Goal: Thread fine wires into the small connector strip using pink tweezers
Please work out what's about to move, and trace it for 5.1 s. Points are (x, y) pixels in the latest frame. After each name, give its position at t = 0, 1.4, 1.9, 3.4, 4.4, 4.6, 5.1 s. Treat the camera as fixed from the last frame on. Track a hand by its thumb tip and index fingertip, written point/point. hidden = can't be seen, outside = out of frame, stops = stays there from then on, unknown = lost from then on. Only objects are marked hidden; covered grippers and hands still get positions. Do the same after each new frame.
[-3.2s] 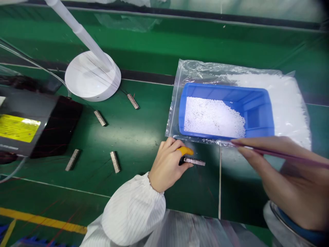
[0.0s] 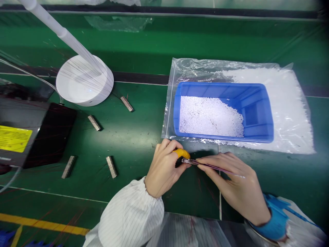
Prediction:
pink tweezers: (216, 168) (218, 169) (216, 168) (270, 168) (236, 120) (237, 117) (231, 115)
right hand: (203, 167)/(198, 162) (205, 169)/(200, 163) (202, 167)/(198, 162) (234, 166)/(235, 150) (220, 123)/(218, 119) (221, 120)/(219, 118) (217, 118)/(216, 117)

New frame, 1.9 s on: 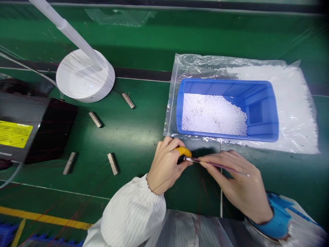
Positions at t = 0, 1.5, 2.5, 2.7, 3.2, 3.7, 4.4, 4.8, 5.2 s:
pink tweezers: (219, 166) (276, 167) (240, 118) (241, 115) (235, 113) (240, 169) (224, 167) (219, 169) (223, 174)
left hand: (192, 160)/(187, 157) (192, 163)/(191, 151) (196, 160)/(193, 156) (195, 160)/(193, 156) (196, 160)/(193, 156) (195, 161)/(193, 156) (196, 161)/(191, 156) stops
right hand: (204, 165)/(201, 160) (237, 165)/(239, 149) (224, 121)/(222, 117) (224, 118)/(222, 116) (220, 116)/(220, 115) (219, 166)/(214, 159) (209, 164)/(205, 161) (206, 166)/(203, 162) (208, 170)/(203, 163)

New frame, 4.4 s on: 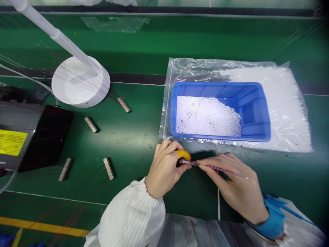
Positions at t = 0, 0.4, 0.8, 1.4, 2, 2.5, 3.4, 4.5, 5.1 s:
pink tweezers: (218, 169) (214, 171) (218, 177) (218, 170) (211, 170) (221, 153) (241, 121) (219, 171) (228, 171)

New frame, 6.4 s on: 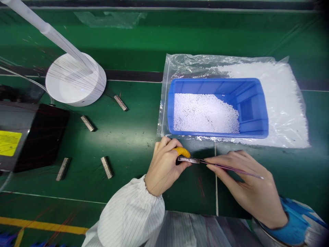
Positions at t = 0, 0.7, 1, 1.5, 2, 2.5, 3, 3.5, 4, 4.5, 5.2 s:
pink tweezers: (229, 169) (245, 170) (248, 172) (224, 165) (222, 166) (222, 166) (223, 167) (224, 167) (223, 168) (242, 173) (237, 182)
right hand: (211, 168)/(207, 162) (221, 169)/(217, 162) (224, 171)/(219, 164) (208, 166)/(206, 162) (206, 167)/(204, 162) (206, 166)/(202, 161) (206, 166)/(204, 161) (207, 168)/(204, 161) (207, 168)/(203, 163) (217, 170)/(212, 163) (216, 177)/(213, 169)

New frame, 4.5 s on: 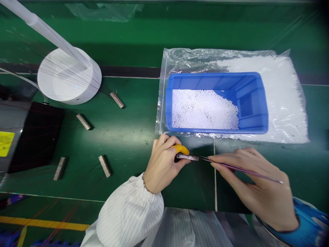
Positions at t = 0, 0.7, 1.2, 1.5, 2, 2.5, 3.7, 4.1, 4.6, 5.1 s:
pink tweezers: (241, 169) (236, 178) (232, 176) (230, 174) (252, 181) (230, 162) (225, 164) (227, 166) (220, 168) (223, 169)
right hand: (215, 167)/(210, 160) (215, 174)/(212, 166) (211, 171)/(210, 163) (210, 169)/(210, 162) (226, 174)/(226, 167) (212, 163)/(208, 160) (206, 166)/(203, 161) (207, 166)/(203, 162) (204, 169)/(201, 164) (205, 167)/(202, 163)

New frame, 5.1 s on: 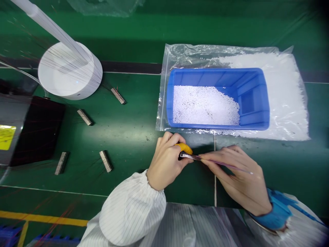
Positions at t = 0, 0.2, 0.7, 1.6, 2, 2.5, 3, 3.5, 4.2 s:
pink tweezers: (223, 164) (224, 164) (280, 122) (220, 102) (263, 114) (230, 160) (222, 158) (224, 165) (218, 163)
left hand: (192, 158)/(187, 151) (193, 158)/(187, 152) (189, 157)/(189, 144) (186, 155)/(186, 146) (189, 156)/(186, 146) (191, 155)/(185, 150) (190, 155)/(182, 151) (191, 156)/(183, 149) (190, 155)/(184, 152)
right hand: (205, 163)/(202, 158) (207, 162)/(203, 157) (240, 126)/(242, 112) (209, 107)/(206, 107) (234, 124)/(230, 114) (209, 159)/(205, 154) (205, 157)/(201, 154) (206, 163)/(201, 156) (203, 161)/(198, 156)

